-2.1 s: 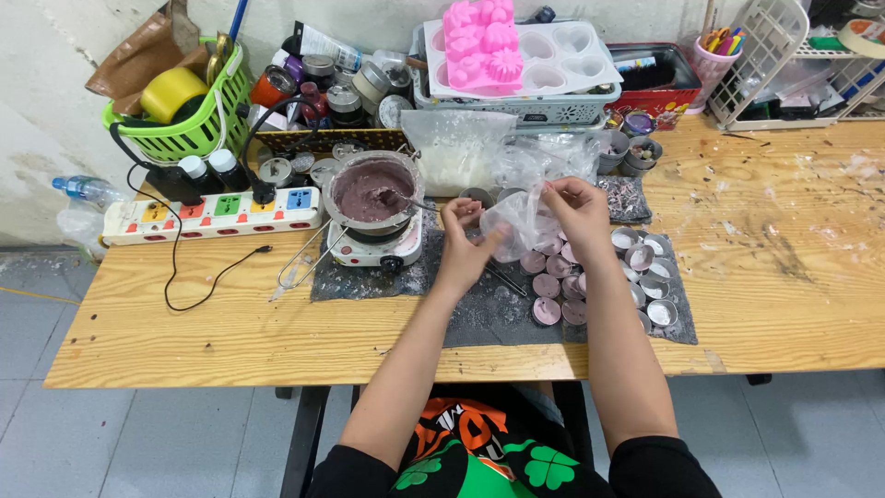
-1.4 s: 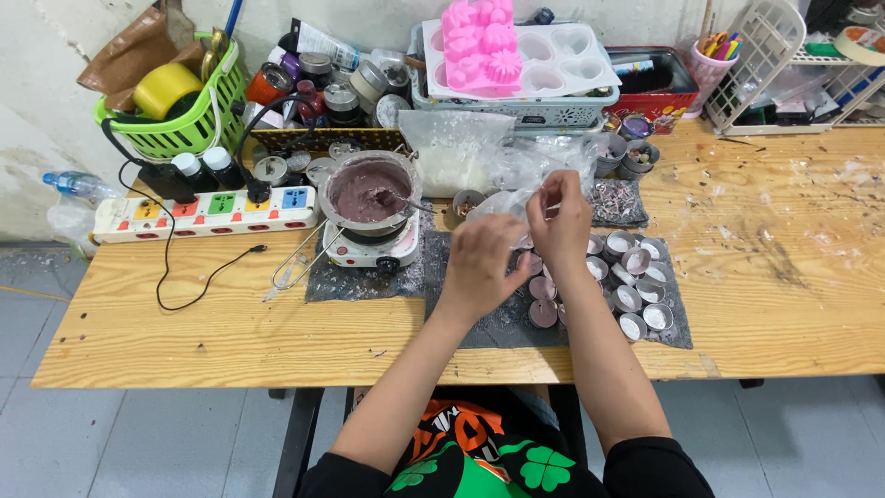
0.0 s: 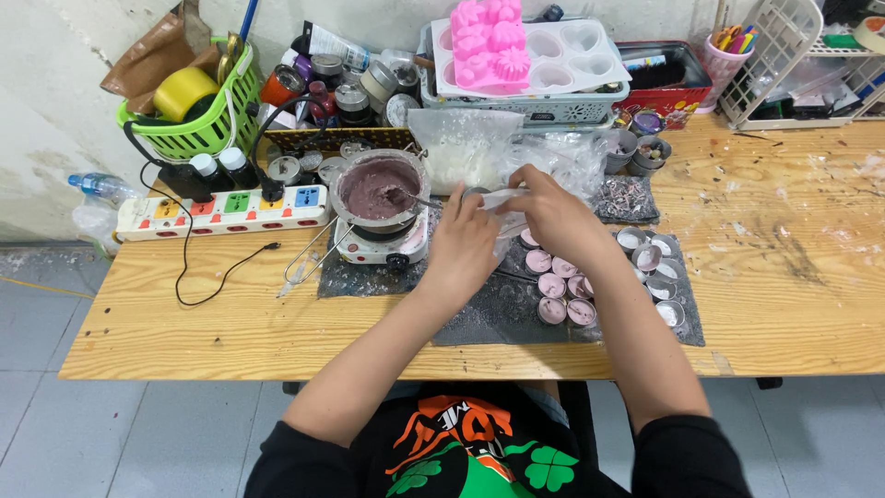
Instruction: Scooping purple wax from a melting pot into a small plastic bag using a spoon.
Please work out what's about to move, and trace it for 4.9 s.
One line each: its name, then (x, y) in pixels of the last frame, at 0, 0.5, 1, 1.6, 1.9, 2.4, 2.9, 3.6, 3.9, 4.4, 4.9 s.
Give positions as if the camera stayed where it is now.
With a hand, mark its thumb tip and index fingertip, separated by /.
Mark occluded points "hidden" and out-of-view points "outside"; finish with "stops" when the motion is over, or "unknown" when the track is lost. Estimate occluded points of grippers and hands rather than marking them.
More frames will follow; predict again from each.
small clear plastic bag: (503, 213) (509, 219) (500, 225) (503, 229) (508, 228) (511, 234) (513, 233) (513, 230) (498, 233) (504, 242) (504, 243)
left hand: (487, 253)/(483, 226) (511, 238)/(496, 213) (482, 211)/(469, 215) (467, 219)/(483, 218) (482, 214)/(503, 214) (495, 210)/(511, 215) (499, 206)/(515, 219) (486, 231)/(477, 209) (485, 221)/(466, 200) (483, 231)/(482, 198) (485, 234)/(481, 227)
right hand: (532, 214)/(501, 213) (523, 210)/(512, 199) (523, 200)/(532, 192) (525, 211)/(521, 213) (537, 204)/(524, 206) (531, 207)/(523, 202) (542, 198)/(536, 200) (538, 216)/(546, 211) (511, 243)/(495, 225) (520, 256)/(504, 218) (522, 227)/(515, 225)

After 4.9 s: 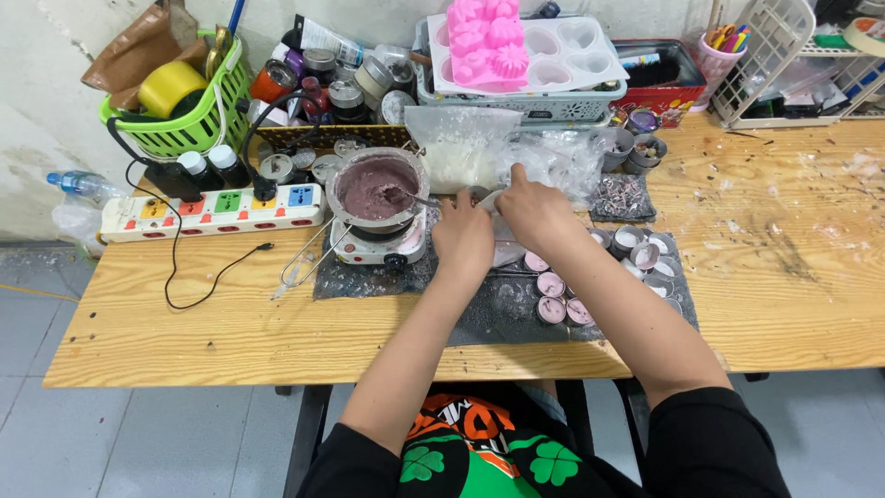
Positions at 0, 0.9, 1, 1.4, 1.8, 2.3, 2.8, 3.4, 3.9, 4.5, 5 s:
small clear plastic bag: (502, 232) (486, 259) (422, 264) (191, 197) (220, 168) (253, 156) (260, 156) (265, 157) (257, 154) stops
metal spoon: (416, 199) (416, 199) (409, 198) (389, 196) (385, 174) (403, 174) (408, 130) (335, 118) (262, 143) (275, 149) (282, 146)
left hand: (483, 223)/(479, 217) (516, 301)/(451, 213) (455, 313)/(373, 204) (265, 239)/(63, 156) (260, 204)/(153, 119) (279, 191)/(202, 107) (284, 192)/(216, 108) (294, 189)/(215, 105) (293, 181)/(198, 105) stops
right hand: (520, 217)/(514, 214) (549, 200)/(529, 178) (505, 202)/(497, 177) (400, 204)/(391, 193) (389, 174)/(386, 170) (424, 131)/(412, 150) (447, 78)/(432, 101) (360, 57)/(349, 82) (266, 139)/(257, 133) (285, 157)/(278, 151) (293, 143)/(284, 140)

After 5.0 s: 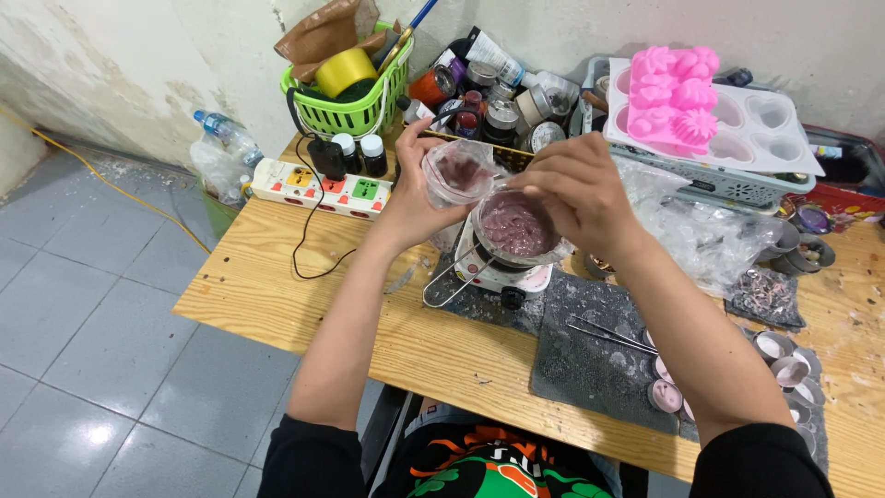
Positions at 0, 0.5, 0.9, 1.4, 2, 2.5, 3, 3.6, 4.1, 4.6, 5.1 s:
small clear plastic bag: (459, 173) (461, 180) (469, 180) (472, 180) (464, 183) (458, 182) (462, 192) (466, 196) (455, 189) stops
metal spoon: (495, 180) (547, 144) (566, 154) (577, 143) (549, 206) (553, 219) (585, 192) (512, 167) (482, 184) (493, 185) (472, 189)
left hand: (476, 204)/(423, 118) (479, 212)/(432, 123) (478, 214)/(447, 129) (479, 212)/(445, 128) (476, 216)/(437, 136) (475, 213)/(426, 137) (471, 226)/(438, 141) (476, 230)/(451, 141) (472, 217)/(418, 136) (472, 214)/(420, 136) (471, 201)/(434, 137)
right hand: (523, 188)/(516, 183) (617, 129)/(593, 136) (637, 131)/(615, 141) (648, 127)/(624, 136) (566, 210)/(566, 209) (606, 190)/(583, 202) (657, 155)/(628, 173) (551, 117)/(535, 140) (503, 198)/(496, 184) (517, 204)/(509, 191) (491, 198)/(485, 187)

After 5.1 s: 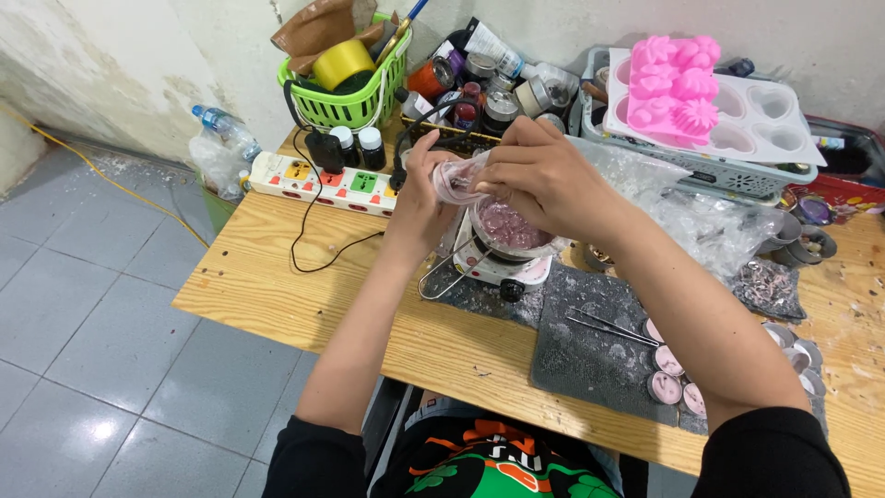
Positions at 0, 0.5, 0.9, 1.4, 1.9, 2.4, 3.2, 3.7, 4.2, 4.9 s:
small clear plastic bag: (458, 187) (457, 190) (455, 189) (447, 191) (434, 172) (644, 198) (665, 310) (655, 318) (661, 318) (671, 323)
metal spoon: (470, 185) (469, 195) (479, 187) (540, 132) (564, 213) (587, 213) (634, 215) stops
left hand: (470, 197)/(432, 133) (443, 190)/(424, 123) (444, 194)/(420, 128) (448, 197)/(415, 129) (437, 168)/(389, 100) (649, 212)/(632, 94) (627, 284)/(635, 264) (629, 301)/(632, 311) (626, 294)/(631, 305) (644, 307)/(639, 312)
right hand: (489, 195)/(484, 183) (504, 224)/(480, 208) (514, 212)/(501, 204) (602, 131)/(590, 141) (601, 178)/(601, 183) (711, 256)/(665, 262) (706, 321)/(694, 300) (691, 325)/(682, 303) (713, 327)/(704, 310) (697, 338)/(703, 312)

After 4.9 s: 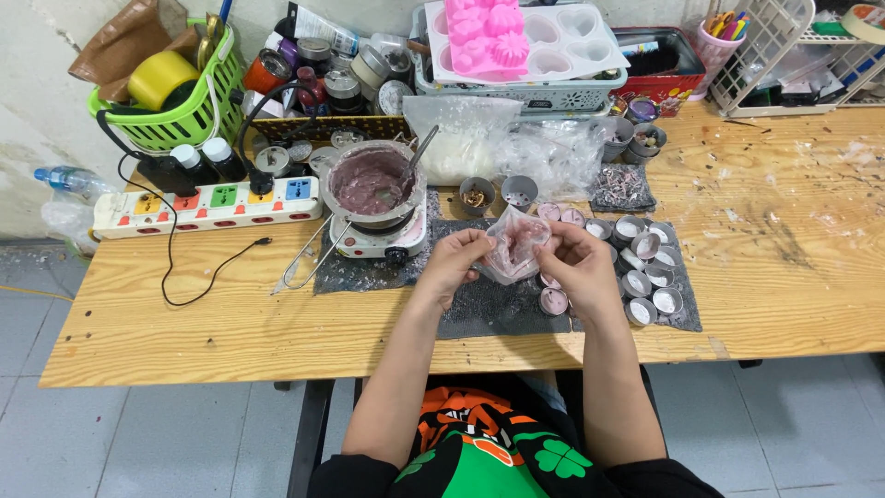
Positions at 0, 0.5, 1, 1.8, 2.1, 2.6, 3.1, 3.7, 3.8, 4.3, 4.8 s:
left hand: (492, 240)/(492, 246) (493, 244)/(487, 242) (499, 237)/(502, 244) (492, 235)/(487, 229) (490, 232)/(488, 226) (495, 230)/(497, 220) (495, 229)/(493, 206) (501, 235)/(489, 205) (499, 235)/(489, 207) (499, 236)/(500, 209) (530, 270)/(487, 204)
right hand: (535, 252)/(537, 228) (549, 244)/(551, 223) (560, 250)/(558, 233) (557, 233)/(552, 220) (557, 226)/(543, 221) (544, 215)/(545, 217) (549, 213)/(543, 205) (543, 218)/(542, 202) (545, 215)/(546, 204) (565, 217)/(558, 203) (551, 216)/(547, 206)

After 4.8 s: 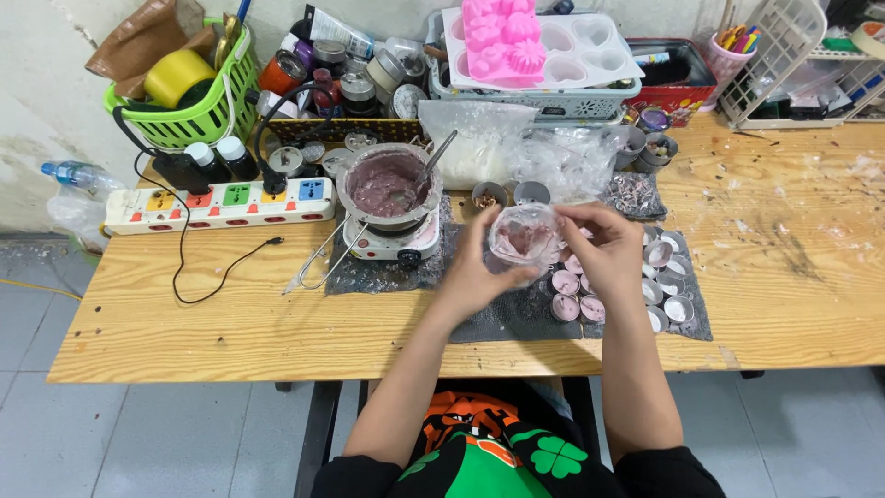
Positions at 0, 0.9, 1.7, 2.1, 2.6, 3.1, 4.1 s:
small clear plastic bag: (526, 238) (527, 235) (512, 235) (507, 233) (500, 239) (506, 226) (489, 204)
metal spoon: (436, 158) (436, 158) (436, 158) (399, 165) (390, 165) (405, 162) (423, 137)
left hand: (538, 274)/(496, 208) (534, 259)/(503, 206) (525, 259)/(489, 204) (523, 257)/(487, 203) (517, 254)/(482, 202) (517, 251)/(480, 199) (506, 218)/(466, 181)
right hand: (561, 221)/(558, 211) (568, 223)/(571, 215) (526, 167)/(525, 152) (403, 138)/(402, 147) (398, 145)/(397, 149) (431, 120)/(423, 137) (459, 98)/(446, 115)

